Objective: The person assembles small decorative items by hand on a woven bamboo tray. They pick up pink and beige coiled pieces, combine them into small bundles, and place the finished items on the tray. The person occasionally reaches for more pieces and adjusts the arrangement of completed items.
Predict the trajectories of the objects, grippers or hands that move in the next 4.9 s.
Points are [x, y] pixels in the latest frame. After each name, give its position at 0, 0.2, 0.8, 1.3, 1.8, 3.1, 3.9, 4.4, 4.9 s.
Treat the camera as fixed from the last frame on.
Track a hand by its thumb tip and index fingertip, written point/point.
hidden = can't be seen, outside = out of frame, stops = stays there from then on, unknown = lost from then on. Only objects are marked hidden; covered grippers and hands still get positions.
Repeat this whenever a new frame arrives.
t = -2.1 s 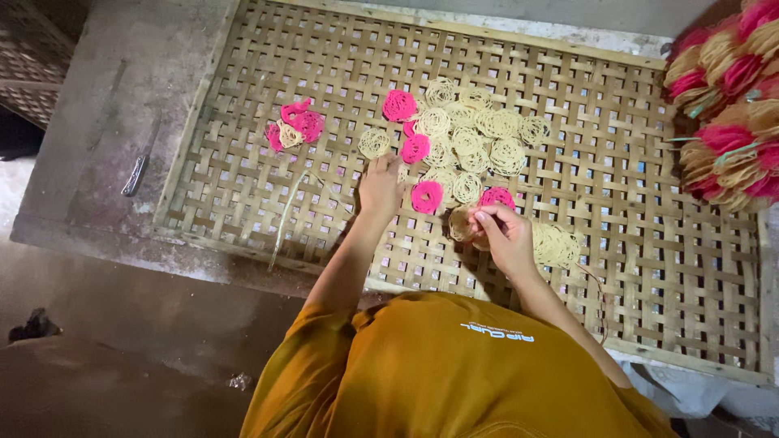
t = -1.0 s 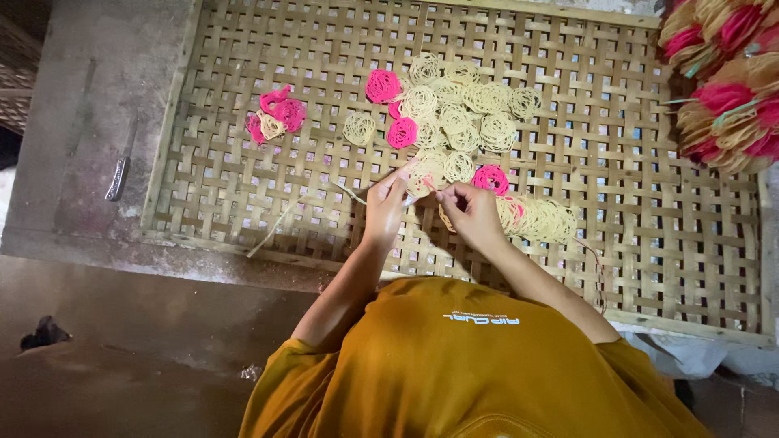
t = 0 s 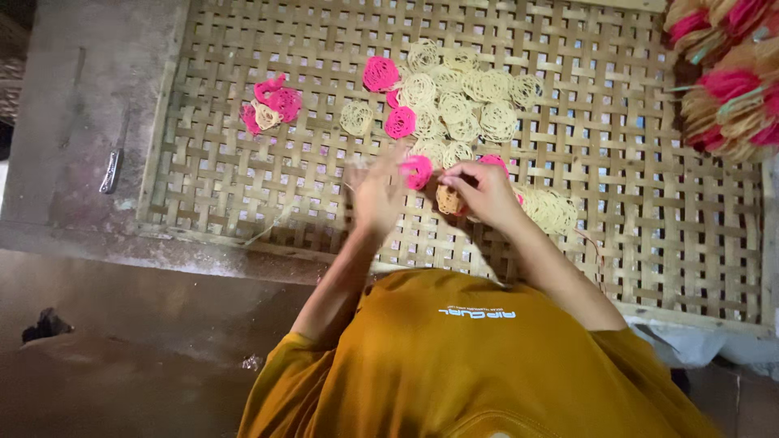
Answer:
beige coiled disc: [355, 117] [355, 117] [408, 145] [426, 161] [445, 198] hidden hidden hidden hidden
beige coiled disc: [425, 123] [425, 123] [425, 123] [425, 123] [425, 123] [434, 158] [443, 196] hidden hidden
beige coiled disc: [416, 91] [416, 91] [416, 91] [416, 91] [416, 91] [416, 91] [422, 89] [422, 136] [419, 161]
left hand: [400, 171]/[395, 147] [356, 142]/[332, 113] [399, 148]/[401, 128] [417, 172]/[422, 155] [432, 183]/[441, 174] [428, 165]/[437, 153] [434, 104]/[423, 66] [407, 126]/[417, 120] [405, 161]/[420, 151]

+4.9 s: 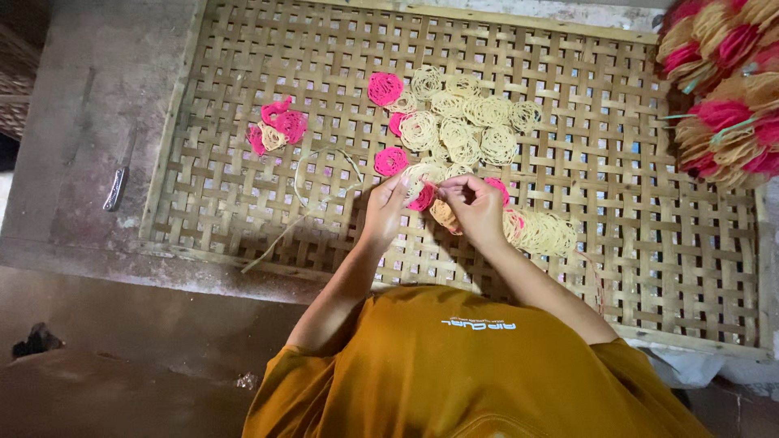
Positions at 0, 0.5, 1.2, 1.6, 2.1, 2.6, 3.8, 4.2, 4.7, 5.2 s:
beige coiled disc: [420, 180] [441, 204] [441, 212] hidden hidden hidden hidden hidden hidden hidden
beige coiled disc: [419, 130] [419, 130] [423, 132] [426, 159] [429, 180] [427, 217] hidden hidden hidden hidden
beige coiled disc: hidden hidden hidden hidden hidden [425, 175] [428, 166] [440, 188] [442, 207] hidden
left hand: [406, 180]/[421, 170] [425, 194]/[434, 176] [415, 133]/[425, 113] [409, 156]/[416, 147] [412, 202]/[419, 191] [408, 208]/[406, 207] [418, 172]/[424, 153] [427, 187]/[441, 173] [424, 178]/[416, 158] [423, 167]/[425, 145]
right hand: [446, 188]/[444, 186] [457, 188]/[456, 180] [455, 196]/[449, 199] [438, 188]/[433, 193] [426, 201]/[421, 203] [442, 206]/[437, 192] [431, 191]/[427, 200] [454, 190]/[450, 185] [464, 197]/[456, 196] [433, 191]/[430, 200]

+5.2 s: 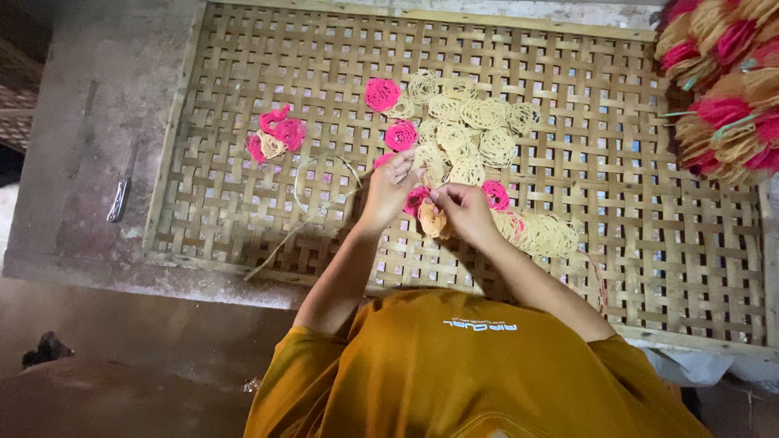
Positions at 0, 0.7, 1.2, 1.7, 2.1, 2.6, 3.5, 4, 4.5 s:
pink coiled disc: [416, 201] [416, 201] [418, 195] [409, 175] [418, 178] [430, 196] [402, 196] stops
beige coiled disc: [427, 164] [439, 201] [446, 208] [432, 215] [429, 215] [431, 219] hidden hidden hidden
left hand: [422, 169]/[424, 147] [429, 194]/[442, 176] [419, 209]/[421, 175] [395, 172]/[405, 156] [405, 181]/[415, 163] [417, 192]/[425, 182] [387, 202]/[372, 168] [381, 203]/[366, 170] [380, 202]/[366, 170]
right hand: [433, 194]/[431, 202] [460, 190]/[453, 176] [466, 196]/[459, 197] [436, 198]/[429, 201] [428, 196]/[428, 205] [442, 201]/[432, 199] [496, 219]/[476, 211] [477, 242]/[459, 228] [473, 235]/[454, 222]

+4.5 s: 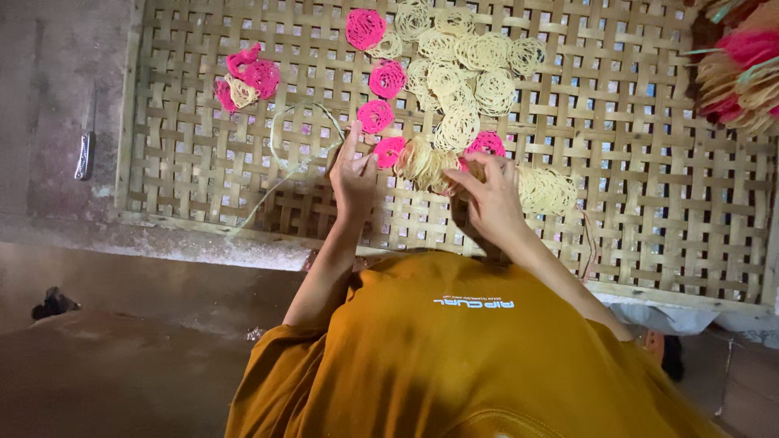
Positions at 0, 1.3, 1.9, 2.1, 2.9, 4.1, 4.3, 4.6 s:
pink coiled disc: [389, 152] [399, 147] [397, 150] [389, 154] [348, 137] [343, 132] stops
beige coiled disc: hidden hidden hidden hidden [357, 147] [373, 155] stops
left hand: [371, 155]/[355, 120] [386, 150]/[366, 113] [387, 154]/[366, 118] [396, 158]/[369, 120] [349, 128]/[336, 104] [404, 155]/[413, 152] stops
right hand: [468, 190]/[448, 176] [460, 167]/[433, 154] [413, 162]/[408, 154] [408, 157]/[407, 151] [419, 143]/[422, 140] [488, 197]/[458, 183] [488, 186]/[459, 178] [478, 191]/[457, 182]

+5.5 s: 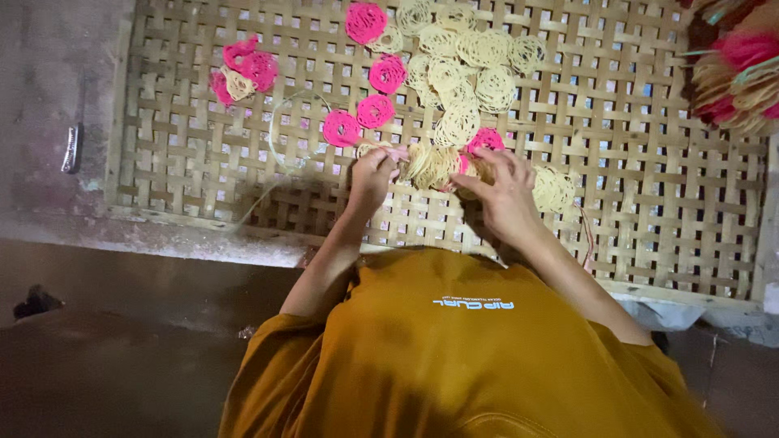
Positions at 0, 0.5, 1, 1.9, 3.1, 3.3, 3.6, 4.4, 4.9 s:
pink coiled disc: [341, 128] [341, 128] [341, 128] [341, 128] [341, 128] [341, 128] [343, 133] [383, 118] [418, 147]
left hand: [396, 153]/[407, 154] [398, 156]/[407, 157] [399, 155]/[409, 154] [412, 149]/[418, 148] [362, 136]/[361, 122] [357, 127]/[353, 110] [351, 122]/[339, 102] [379, 119]/[386, 98] [418, 135]/[431, 116]
right hand: [483, 189]/[453, 180] [445, 202]/[434, 183] [463, 188]/[448, 180] [462, 174]/[426, 158] [414, 154]/[412, 155] [429, 146]/[424, 147] [420, 150]/[416, 152] [406, 145]/[406, 155] [431, 137]/[427, 127]

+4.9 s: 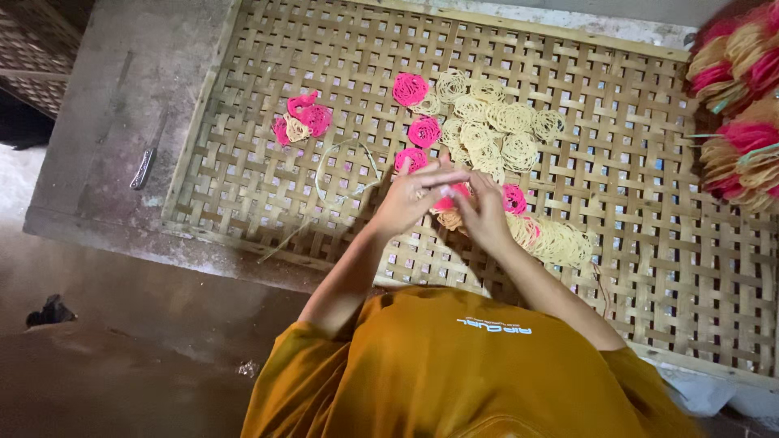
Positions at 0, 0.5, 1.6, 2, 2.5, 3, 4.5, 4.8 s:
string of threaded beige and pink coils: [516, 231] [513, 231] [506, 233] [506, 234] [503, 233] [499, 237] [510, 231] [511, 232]
pink coiled disc: [448, 195] [442, 212] [435, 222] [436, 224] hidden hidden hidden hidden
pink coiled disc: [410, 161] [407, 153] [427, 190] [429, 196] [428, 210] [426, 230] [431, 214] [433, 216]
beige coiled disc: hidden [482, 181] [482, 181] [482, 181] [482, 181] [468, 183] [433, 185] [437, 205]
left hand: [444, 186]/[457, 170] [409, 151]/[413, 140] [410, 193]/[423, 178] [412, 201]/[429, 188] [460, 180]/[473, 155] [439, 183]/[455, 167] [421, 186]/[435, 178] [432, 190]/[441, 171]
right hand: [455, 189]/[451, 181] [449, 197]/[443, 199] [430, 203]/[422, 203] [436, 205]/[431, 194] [421, 231]/[416, 222] [425, 225]/[419, 219] [439, 192]/[430, 193] [438, 194]/[433, 187]

